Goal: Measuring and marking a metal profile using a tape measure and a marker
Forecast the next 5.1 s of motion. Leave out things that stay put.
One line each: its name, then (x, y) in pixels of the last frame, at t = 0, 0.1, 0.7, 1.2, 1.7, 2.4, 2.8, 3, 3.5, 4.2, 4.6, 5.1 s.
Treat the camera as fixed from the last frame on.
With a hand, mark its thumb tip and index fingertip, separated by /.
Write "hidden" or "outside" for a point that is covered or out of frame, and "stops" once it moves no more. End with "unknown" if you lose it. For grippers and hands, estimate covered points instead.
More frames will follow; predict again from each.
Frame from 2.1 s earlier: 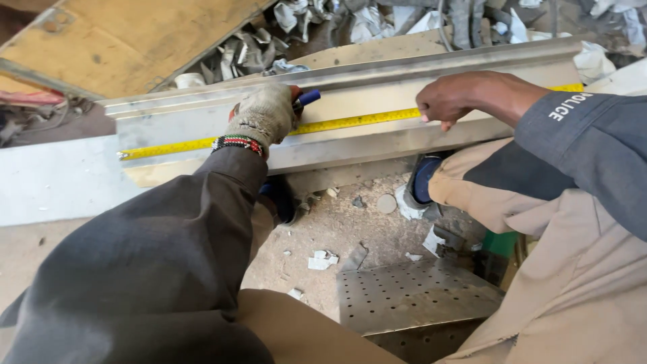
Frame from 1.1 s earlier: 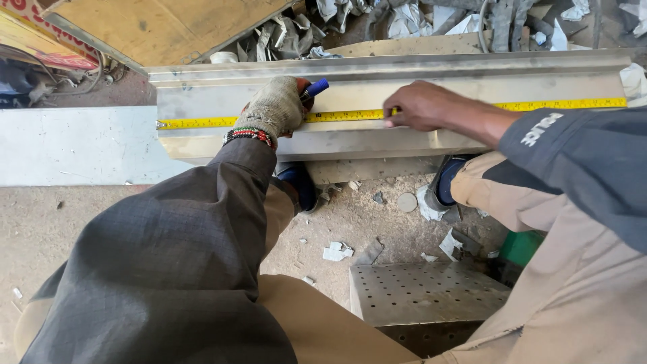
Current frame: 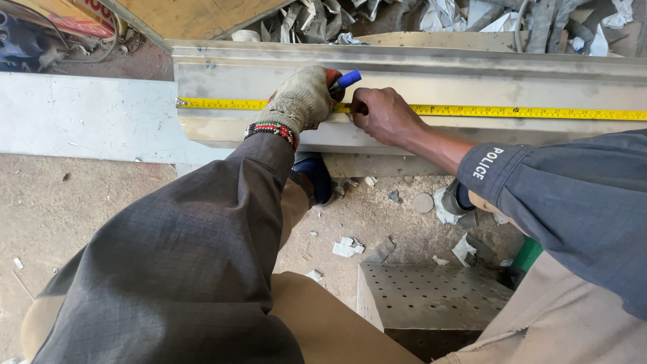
folded silver metal profile: (425, 97) (425, 97) (425, 97) (425, 97) (425, 97) (425, 97) (425, 97) (425, 97) (425, 97) (443, 99) (444, 87) (452, 61)
yellow tape measure: (425, 109) (424, 109) (422, 110) (430, 110) (425, 109) (442, 111) (430, 111) (435, 111) (443, 113) (444, 55) (519, 7) (476, 12)
blue-capped marker: (344, 82) (343, 82) (344, 83) (344, 82) (345, 82) (349, 81) (358, 84) (357, 84) (209, 16) (172, 85) (199, 43) (139, 27)
left hand: (331, 104)/(342, 96) (326, 99)/(341, 99) (322, 102)/(341, 100) (328, 99)/(343, 96) (327, 101)/(342, 101) (339, 105)/(347, 103) (347, 97)/(351, 97) (347, 98)/(349, 95) (230, 46)/(231, 40) (207, 91)/(188, 94) (225, 58)/(203, 49) (188, 28)/(168, 30)
right hand: (363, 117)/(357, 118) (371, 117)/(357, 121) (368, 118)/(358, 125) (357, 111)/(355, 113) (363, 115)/(357, 117) (376, 103)/(372, 103) (478, 75)/(463, 81) (468, 102)/(462, 98) (463, 112)/(462, 114) (499, 65)/(494, 65) (631, 5)/(626, 1) outside

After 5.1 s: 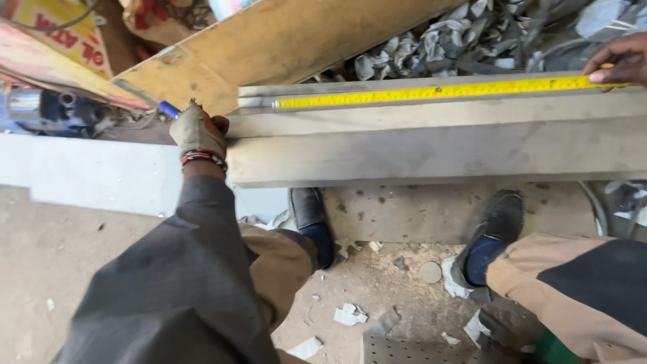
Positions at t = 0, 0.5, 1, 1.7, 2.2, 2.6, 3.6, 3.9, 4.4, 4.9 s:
yellow tape measure: (475, 89) (442, 98) (442, 103) (434, 111) (437, 110) (419, 107) (435, 106) stops
blue-capped marker: (170, 110) (178, 138) (179, 137) (382, 96) (347, 89) stops
short yellow pencil: hidden (518, 82) (512, 85) (499, 100) (499, 99) (420, 95) hidden hidden hidden hidden
left hand: (210, 109)/(194, 111) (201, 130)/(202, 136) (228, 140)/(215, 141) (377, 111)/(378, 106) (340, 110)/(353, 105) (341, 111)/(353, 105) (345, 110)/(348, 101) stops
right hand: (593, 78)/(586, 72) (500, 93)/(501, 97) (492, 94)/(497, 102) (493, 104)/(488, 107) (492, 104)/(485, 105) (420, 97)/(413, 90) (384, 115)/(378, 115) (382, 116)/(379, 116) (381, 114)/(379, 115) (378, 118)/(382, 118)

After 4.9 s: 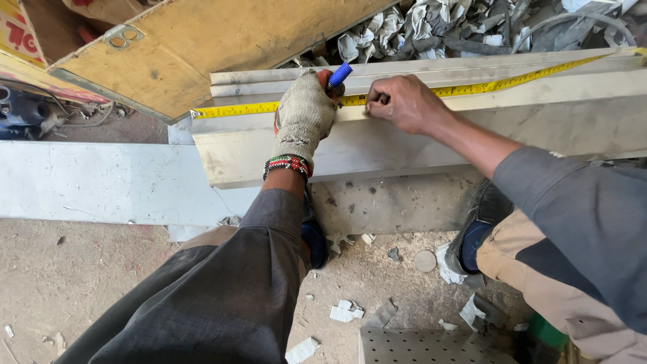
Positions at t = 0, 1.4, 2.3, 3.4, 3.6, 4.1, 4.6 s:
blue-capped marker: (338, 77) (482, 68) (540, 61) stops
left hand: (335, 103)/(336, 89) (474, 81)/(473, 81) (529, 73)/(528, 77) (538, 70)/(535, 73) (535, 72)/(531, 77) stops
right hand: (368, 107)/(372, 106) (546, 92)/(561, 87) (548, 91)/(550, 91) (548, 93)/(545, 95) (551, 88)/(545, 90) (548, 88)/(544, 88) (564, 86)/(562, 88)

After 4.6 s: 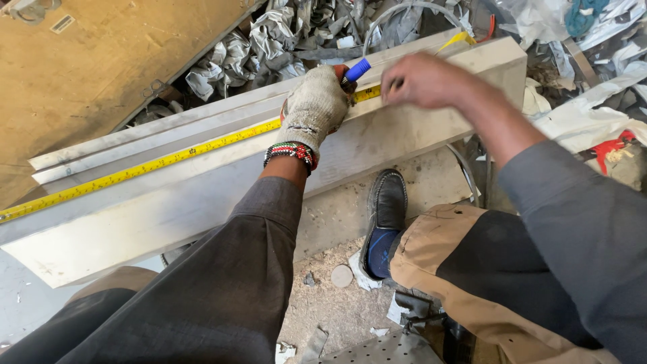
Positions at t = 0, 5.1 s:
yellow tape measure: (265, 128) (280, 125)
blue-capped marker: (354, 74) (246, 121)
left hand: (350, 85)/(353, 86) (243, 138)/(243, 134)
right hand: (385, 89)/(386, 90) (493, 42)/(488, 40)

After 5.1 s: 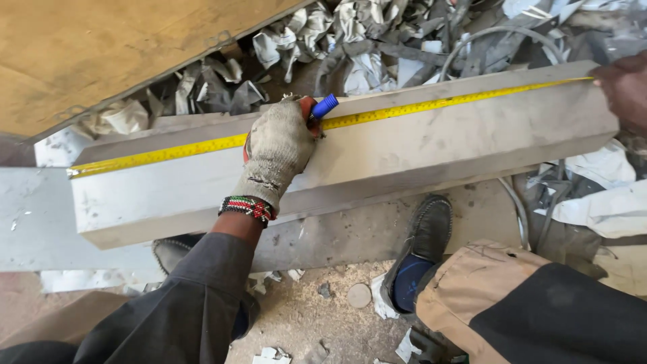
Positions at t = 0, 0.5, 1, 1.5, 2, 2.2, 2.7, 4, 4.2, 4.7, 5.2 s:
yellow tape measure: (344, 121) (341, 119) (339, 120) (337, 120) (338, 121) (339, 121) (339, 121) (303, 131) (312, 131) (302, 133) (301, 132)
blue-capped marker: (320, 109) (372, 97) (373, 98) (373, 98) (374, 98) (374, 98) (376, 99) (200, 119) (202, 135) (204, 123) (209, 125)
short yellow pencil: hidden hidden (457, 107) (455, 106) (457, 107) (457, 112) (461, 105) hidden hidden hidden (280, 152)
left hand: (312, 128)/(312, 123) (360, 118)/(359, 113) (364, 113)/(360, 105) (363, 114)/(360, 103) (362, 118)/(361, 103) (364, 115)/(362, 103) (364, 118)/(362, 105) (196, 138)/(187, 130) (193, 151)/(202, 141) (193, 144)/(208, 138) (199, 141)/(214, 135)
right hand: (602, 94)/(596, 90) (496, 96)/(488, 86) (453, 111)/(449, 107) (451, 108)/(448, 105) (449, 111)/(449, 108) (446, 122)/(448, 123) (453, 109)/(449, 109) (444, 107)/(442, 103) (451, 104)/(452, 98) (423, 75)/(416, 69) (284, 153)/(284, 154)

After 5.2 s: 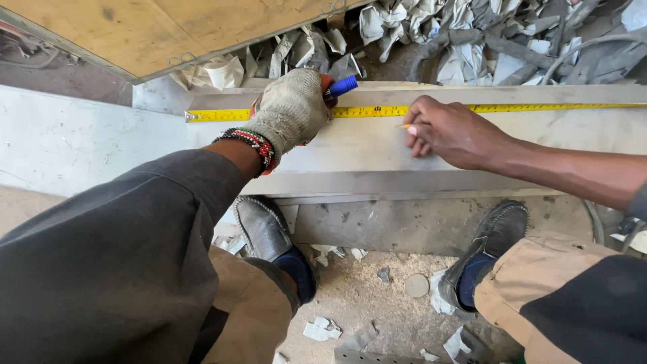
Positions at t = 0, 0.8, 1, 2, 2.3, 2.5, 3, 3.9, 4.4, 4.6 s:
yellow tape measure: (435, 109) (419, 111) (420, 111) (421, 111) (422, 112) (422, 112) (423, 111) stops
short yellow pencil: (406, 126) (380, 120) (380, 120) (381, 121) (381, 122) (380, 122) (382, 122) (382, 122) (382, 123) (388, 158)
left hand: (329, 102)/(339, 99) (314, 112)/(331, 103) (317, 106)/(331, 102) (320, 107)/(329, 105) (323, 105)/(332, 104) stops
right hand: (413, 128)/(408, 129) (386, 121)/(390, 125) (385, 121)/(389, 126) (386, 125)/(390, 127) (386, 125)/(390, 128) (386, 124)/(390, 128) (384, 124)/(391, 129) (383, 121)/(389, 128) (388, 122)/(390, 130) (388, 153)/(400, 165)

